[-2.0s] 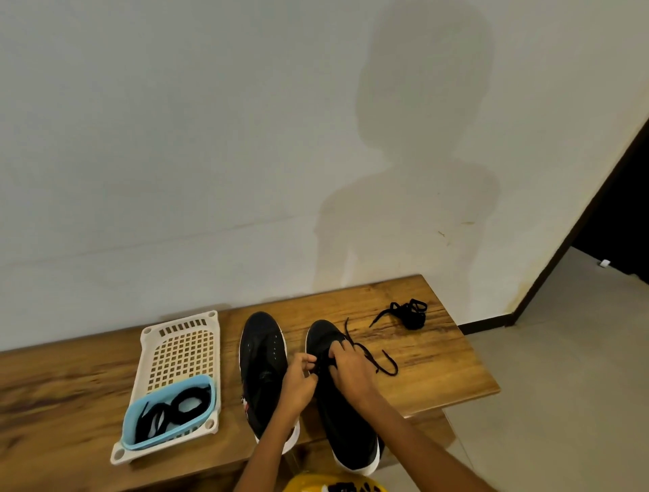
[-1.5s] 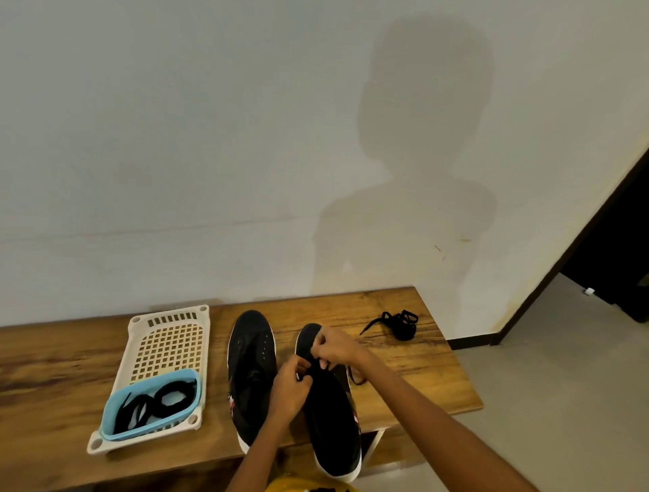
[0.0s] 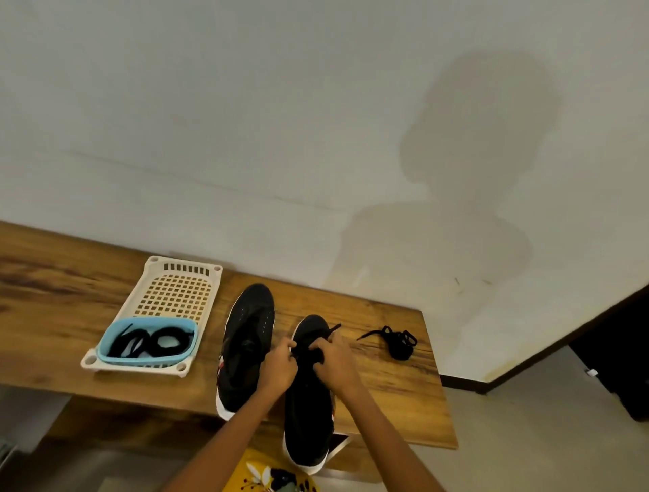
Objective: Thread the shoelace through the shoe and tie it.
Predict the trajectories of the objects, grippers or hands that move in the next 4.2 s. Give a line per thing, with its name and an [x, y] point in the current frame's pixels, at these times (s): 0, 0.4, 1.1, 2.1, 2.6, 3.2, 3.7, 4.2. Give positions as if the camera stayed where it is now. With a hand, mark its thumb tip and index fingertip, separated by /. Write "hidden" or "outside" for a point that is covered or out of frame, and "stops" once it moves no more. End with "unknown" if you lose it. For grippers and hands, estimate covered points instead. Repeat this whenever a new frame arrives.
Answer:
flat black shoelace: [316, 347] [331, 335] [334, 324] [339, 345] [325, 338] [337, 297] [329, 287] [327, 306]
left hand: [291, 356]/[296, 343] [289, 359]/[296, 347] [345, 299]/[345, 310] [300, 357]/[310, 343] [319, 331]/[314, 339] [314, 347]/[318, 339] [328, 335]/[323, 335] [333, 275]/[341, 280]
right hand: [317, 361]/[311, 344] [343, 326]/[340, 334] [325, 346]/[322, 332] [338, 365]/[336, 357] [316, 352]/[318, 349] [338, 264]/[326, 268] [339, 259]/[333, 243] [324, 328]/[313, 334]

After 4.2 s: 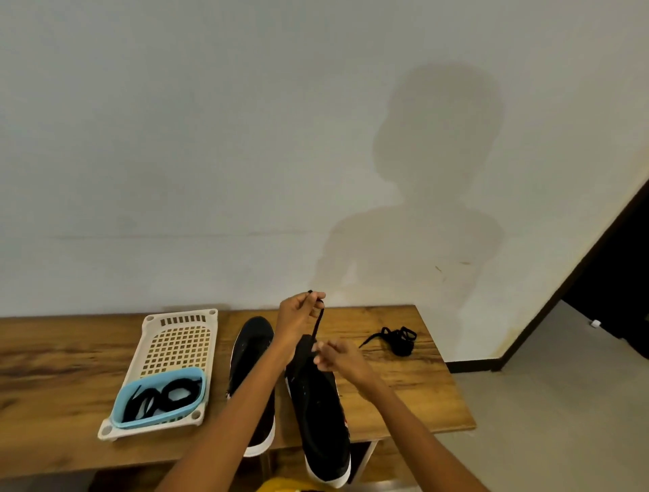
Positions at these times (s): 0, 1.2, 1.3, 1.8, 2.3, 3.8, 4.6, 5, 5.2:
flat black shoelace: [317, 323] [305, 352] [309, 352] [320, 354] [320, 317] [332, 291] [356, 283] [357, 335] [356, 370]
left hand: [316, 292]/[324, 295] [292, 385]/[301, 356] [293, 384]/[302, 354] [302, 360]/[303, 356] [333, 284]/[329, 275] [309, 319]/[312, 327] [318, 372]/[311, 353] [295, 368]/[294, 364] [302, 340]/[298, 348]
right hand: [320, 343]/[311, 352] [306, 356]/[307, 367] [319, 340]/[321, 353] [330, 358]/[325, 364] [310, 381]/[306, 361] [329, 286]/[323, 275] [383, 196]/[362, 203] [370, 268]/[354, 278] [352, 351]/[356, 368]

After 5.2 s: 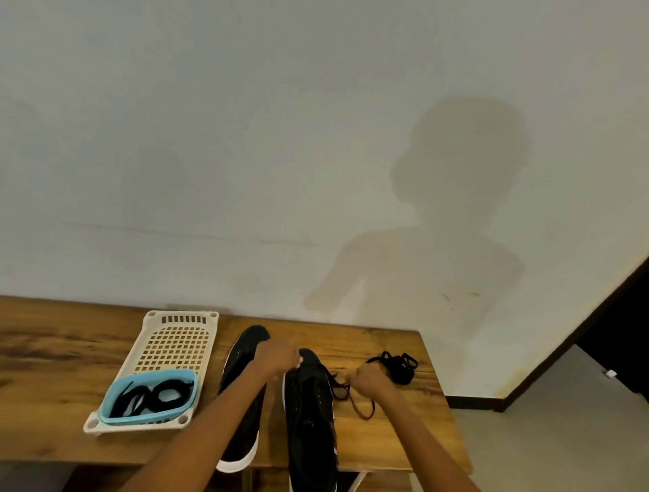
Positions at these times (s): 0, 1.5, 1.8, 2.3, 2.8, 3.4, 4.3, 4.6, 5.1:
black sneaker with white sole: [310, 426] [310, 426] [310, 426] [310, 426] [310, 426] [310, 426] [310, 426] [314, 425] [307, 382]
flat black shoelace: [351, 394] [379, 198] [349, 300] [373, 329] [403, 332] [410, 418] stops
left hand: [298, 354]/[294, 362] [344, 246]/[356, 272] [310, 232]/[330, 253] [375, 235]/[384, 264] [354, 330]/[354, 342] [398, 388]/[416, 405] [345, 401]/[355, 388] [299, 422]/[294, 404] [292, 372]/[290, 360]
right hand: [348, 373]/[351, 391] [469, 37]/outside [425, 245]/[402, 252] [353, 318]/[353, 284] [439, 306]/[427, 317] [436, 369]/[429, 385] [338, 409]/[339, 399] [335, 420]/[336, 413] [330, 374]/[327, 369]

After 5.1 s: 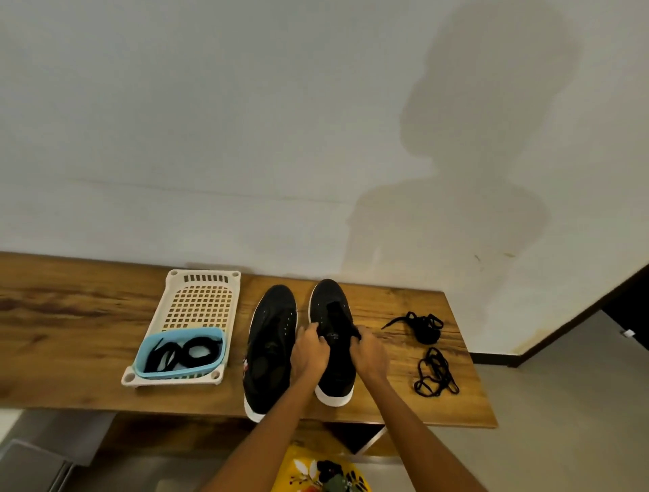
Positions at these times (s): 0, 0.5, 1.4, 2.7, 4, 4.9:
thick round black shoelace: [201, 351] [201, 351] [290, 269] [480, 293] [403, 311] [382, 329]
left hand: [320, 332]/[316, 320] [230, 333]/[233, 323] [290, 263]/[295, 263] [508, 182]/[457, 216] [358, 314]/[363, 308] [346, 313]/[331, 297]
right hand: [357, 334]/[353, 329] [244, 336]/[240, 329] [269, 283]/[276, 258] [580, 208]/[576, 210] [421, 285]/[407, 278] [401, 339]/[393, 327]

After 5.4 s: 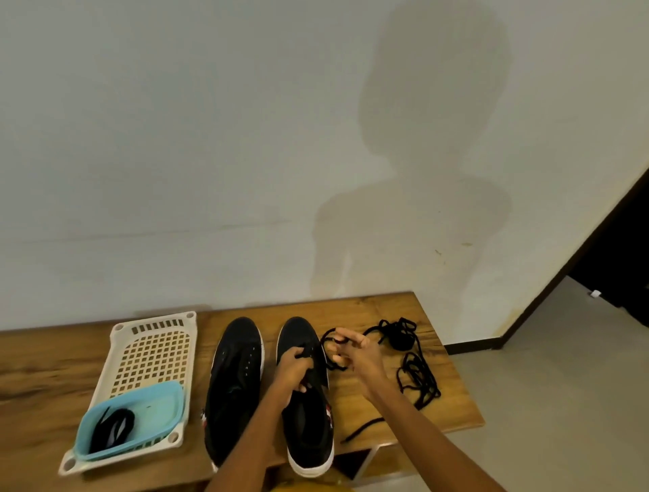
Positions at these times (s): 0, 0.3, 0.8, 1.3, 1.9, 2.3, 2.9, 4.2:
thick round black shoelace: [337, 349] [356, 346] [362, 342] [346, 356] [359, 347] stops
left hand: [309, 364]/[305, 351] [312, 362]/[310, 357] [310, 363]/[311, 359] [309, 364]/[309, 359] [310, 363]/[310, 359] [302, 360]/[312, 359] [290, 352]/[298, 357] [296, 352]/[302, 348]
right hand: [335, 344]/[334, 334] [332, 353]/[327, 371] [337, 344]/[326, 336] [372, 329]/[362, 326] [322, 356]/[318, 353] [315, 359]/[317, 356] [304, 358]/[305, 353] [297, 343]/[301, 345]

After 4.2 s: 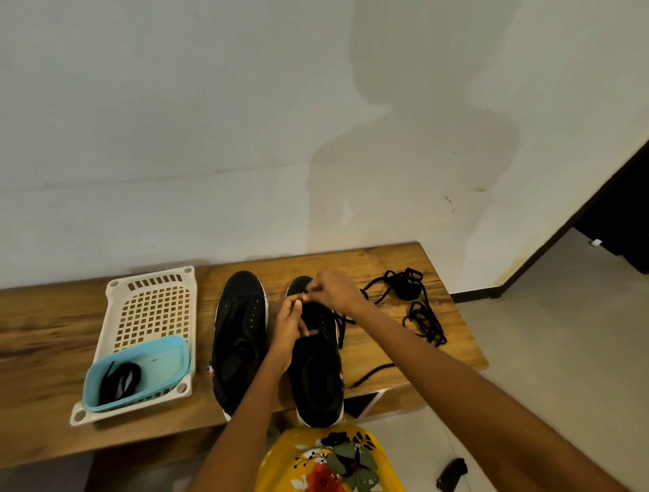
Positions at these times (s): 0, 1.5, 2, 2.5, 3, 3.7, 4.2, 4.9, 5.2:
thick round black shoelace: [369, 293] [334, 285] [332, 270] [344, 293] [356, 267] [361, 279] [353, 315] [349, 299] [349, 298]
left hand: [302, 304]/[308, 299] [324, 295]/[330, 296] [319, 306]/[324, 303] [315, 312]/[321, 300] [308, 303]/[316, 308] [303, 310]/[296, 294] [275, 326]/[285, 322] [275, 329]/[287, 317] [276, 314]/[285, 311]
right hand: [303, 294]/[307, 296] [320, 260]/[324, 270] [338, 251]/[335, 246] [363, 303]/[357, 277] [361, 234]/[378, 249] [399, 218]/[385, 221] [313, 282]/[315, 298] [292, 312]/[288, 312] [293, 312]/[287, 309]

